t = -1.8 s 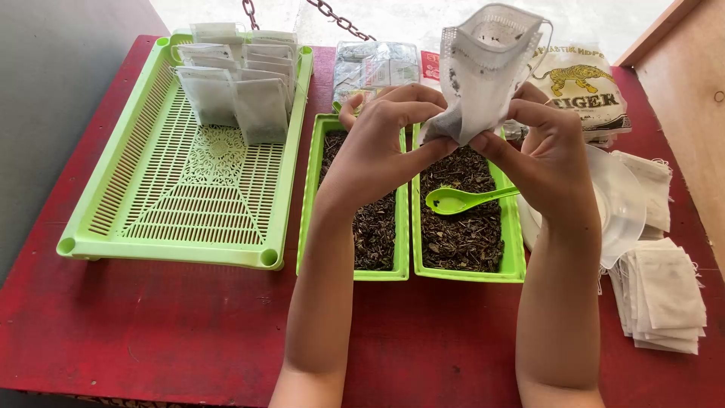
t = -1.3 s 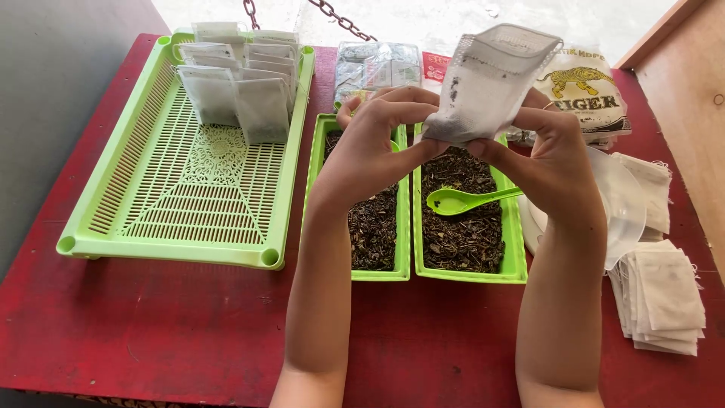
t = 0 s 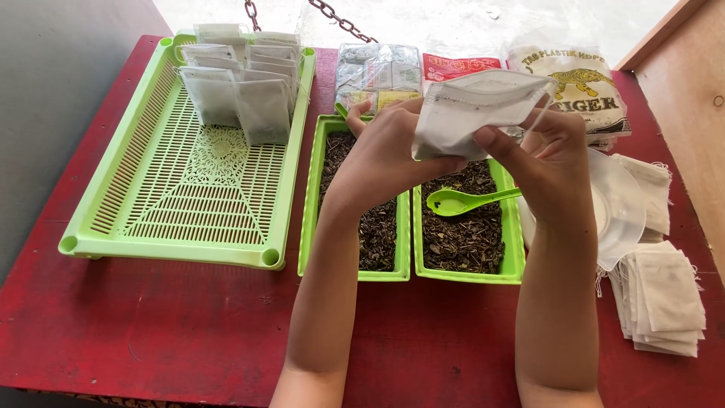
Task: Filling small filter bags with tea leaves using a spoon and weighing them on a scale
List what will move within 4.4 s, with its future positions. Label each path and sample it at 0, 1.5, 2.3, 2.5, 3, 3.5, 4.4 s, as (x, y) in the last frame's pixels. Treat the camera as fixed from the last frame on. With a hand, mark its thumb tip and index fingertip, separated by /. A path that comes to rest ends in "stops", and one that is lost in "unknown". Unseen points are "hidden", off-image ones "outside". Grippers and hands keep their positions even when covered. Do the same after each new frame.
white filter bag with tea: (476, 116) (493, 104) (490, 94) (488, 94) (486, 94) (471, 102) (443, 132)
left hand: (464, 167)/(452, 155) (462, 125)/(451, 131) (457, 112)/(446, 109) (453, 118)/(438, 121) (454, 114)/(452, 117) (453, 129)/(448, 121) (413, 122)/(415, 122)
right hand: (478, 133)/(478, 110) (483, 131)/(484, 114) (489, 127)/(493, 123) (492, 122)/(491, 106) (491, 122)/(493, 116) (469, 128)/(473, 115) (466, 132)/(473, 133)

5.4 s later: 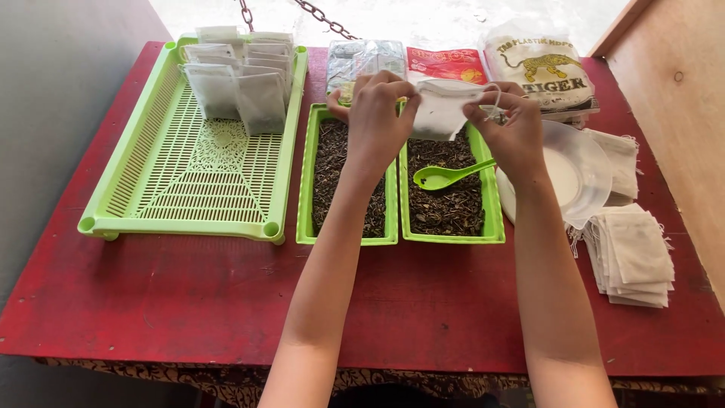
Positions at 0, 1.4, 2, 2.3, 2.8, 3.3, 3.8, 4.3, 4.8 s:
white filter bag with tea: (444, 109) (565, 129) (570, 128) (570, 128) (564, 130) (569, 128) (491, 96) (286, 94) (205, 115)
left hand: (422, 102)/(420, 97) (531, 114)/(532, 115) (526, 111)/(533, 121) (532, 104)/(536, 118) (536, 109)/(532, 115) (550, 112)/(547, 114) (461, 84)/(460, 87) (261, 83)/(256, 80) (174, 104)/(175, 106)
right hand: (463, 108)/(470, 103) (608, 144)/(609, 138) (630, 152)/(631, 149) (621, 142)/(622, 141) (593, 125)/(595, 129) (596, 126)/(601, 128) (518, 88)/(526, 81) (304, 85)/(313, 85) (220, 107)/(224, 101)

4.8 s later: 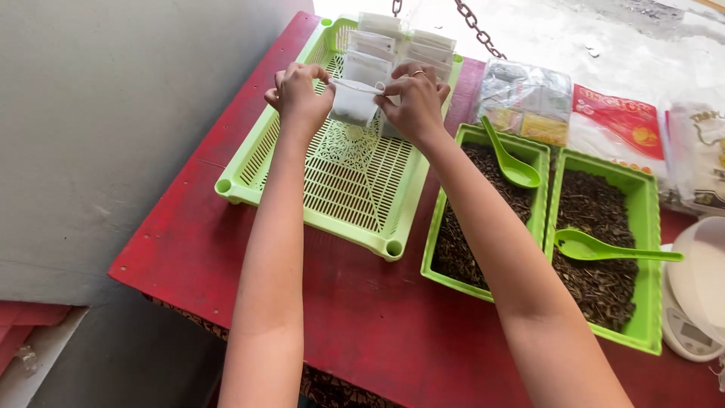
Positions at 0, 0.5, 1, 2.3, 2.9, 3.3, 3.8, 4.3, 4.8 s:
white filter bag with tea: (355, 102) (363, 92) stops
white drawstring filter bag: outside outside outside outside outside outside outside (646, 144) (582, 163)
left hand: (332, 85)/(331, 86) (339, 80)/(334, 67) (356, 74)/(362, 76) outside outside outside outside (634, 126)/(620, 129) (571, 150)/(560, 148)
right hand: (373, 99)/(378, 93) (384, 87)/(389, 77) (417, 88)/(418, 86) outside outside outside outside (681, 152)/(674, 158) (618, 157)/(613, 155)

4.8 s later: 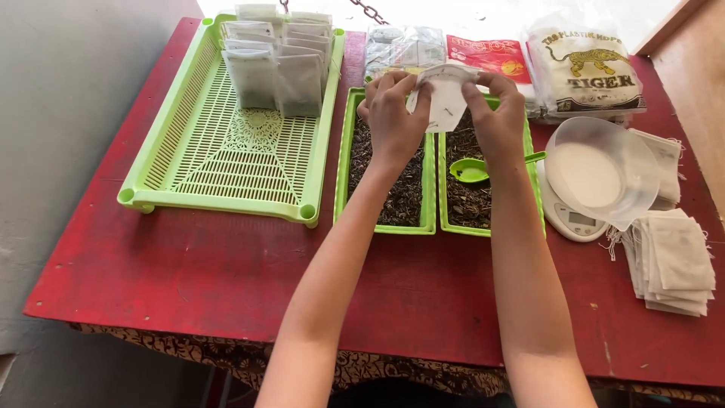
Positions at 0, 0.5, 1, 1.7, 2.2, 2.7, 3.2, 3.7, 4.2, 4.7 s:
white drawstring filter bag: (445, 96) (451, 106) (456, 115) (467, 114) (465, 113) (462, 112) (467, 104) (469, 102) (464, 107) (460, 112)
left hand: (431, 86)/(425, 88) (444, 96)/(436, 88) (443, 111)/(437, 115) (463, 105)/(461, 82) (464, 102)/(460, 104) (463, 95)/(462, 100) (445, 94)/(445, 90) (478, 117)/(456, 84) (453, 100)/(443, 95) (455, 102)/(447, 103)
right hand: (464, 82)/(465, 82) (468, 90)/(473, 75) (512, 84)/(515, 77) (473, 107)/(486, 106) (461, 103)/(474, 109) (468, 105)/(472, 88) (491, 88)/(498, 83) (489, 88)/(492, 80) (490, 95)/(495, 89) (484, 97)/(490, 92)

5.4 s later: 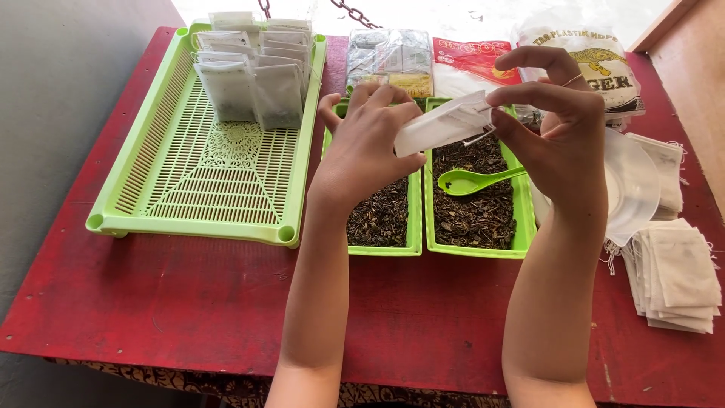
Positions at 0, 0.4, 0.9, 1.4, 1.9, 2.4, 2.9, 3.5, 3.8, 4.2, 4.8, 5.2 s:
white drawstring filter bag: (444, 122) (444, 123) (432, 120) (433, 117) (434, 117) (434, 119) (437, 122) (433, 131) (422, 136) (429, 146) (435, 112) (421, 101)
green plastic spoon: (471, 180) (471, 180) (473, 180) (469, 166) (496, 121) (471, 145) (458, 170) (491, 149) (500, 129) (497, 118) (476, 89) (516, 70)
left hand: (425, 160)/(421, 128) (435, 152)/(432, 127) (400, 143)/(405, 131) (402, 139)/(405, 129) (401, 139)/(405, 130) (398, 143)/(406, 132) (402, 136)/(408, 128) (391, 148)/(401, 145) (376, 160)/(390, 150) (380, 164)/(395, 158) (428, 143)/(417, 141) (409, 128)/(399, 126)
right hand: (485, 108)/(489, 100) (476, 113)/(483, 105) (513, 163)/(529, 164) (502, 141)/(510, 133) (509, 109)/(520, 98) (484, 122)/(494, 114) (472, 148)/(474, 140) (517, 106)/(526, 104) (551, 85)/(560, 88) (561, 68)/(559, 75) (514, 85)/(510, 81) (584, 53)/(575, 52)

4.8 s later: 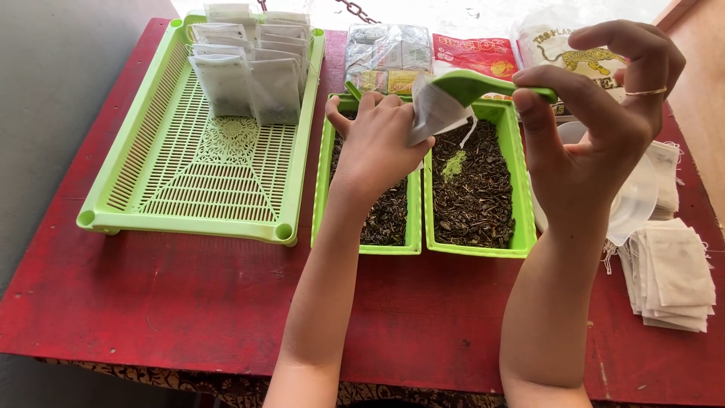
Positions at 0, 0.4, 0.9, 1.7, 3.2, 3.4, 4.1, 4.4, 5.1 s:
white drawstring filter bag: (436, 110) (422, 98) (426, 103) (449, 100) (476, 64) (476, 78) (477, 64) (495, 56) (475, 89)
green plastic spoon: (481, 86) (521, 68) (469, 162) (466, 174) stops
left hand: (428, 141)/(417, 139) (409, 125)/(399, 123) (410, 134)/(403, 124) (430, 127)/(422, 108) (443, 130)/(431, 118) (437, 125)/(430, 127) (461, 126)/(439, 128) (448, 120)/(439, 132) (457, 146)/(451, 143)
right hand: (521, 83)/(516, 79) (590, 51)/(580, 50) (479, 123)/(496, 124) (448, 143)/(457, 114) (461, 121)/(464, 108) (465, 130)/(462, 106) (459, 134)/(464, 116) (473, 122)/(479, 111) (474, 128)/(469, 105)

